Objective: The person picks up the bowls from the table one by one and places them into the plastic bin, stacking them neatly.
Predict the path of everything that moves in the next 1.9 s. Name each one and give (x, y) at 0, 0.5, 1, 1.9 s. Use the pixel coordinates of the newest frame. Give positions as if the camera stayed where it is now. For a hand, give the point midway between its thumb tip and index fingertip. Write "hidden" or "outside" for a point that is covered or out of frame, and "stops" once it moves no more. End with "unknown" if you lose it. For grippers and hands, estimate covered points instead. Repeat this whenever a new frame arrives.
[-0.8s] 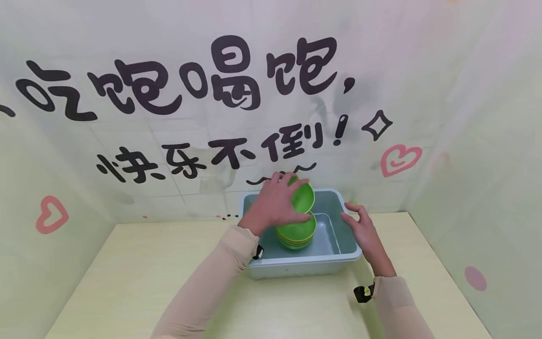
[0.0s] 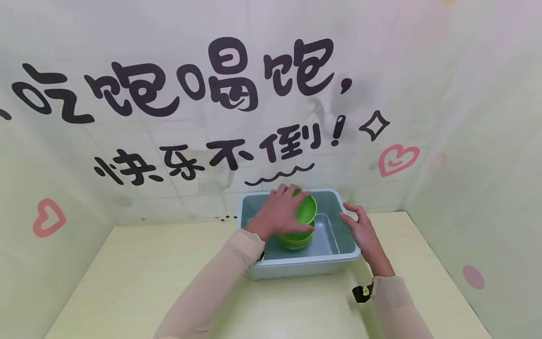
green plastic bowl: (299, 208) (298, 218) (298, 221) (297, 224)
left hand: (305, 211) (302, 223) stops

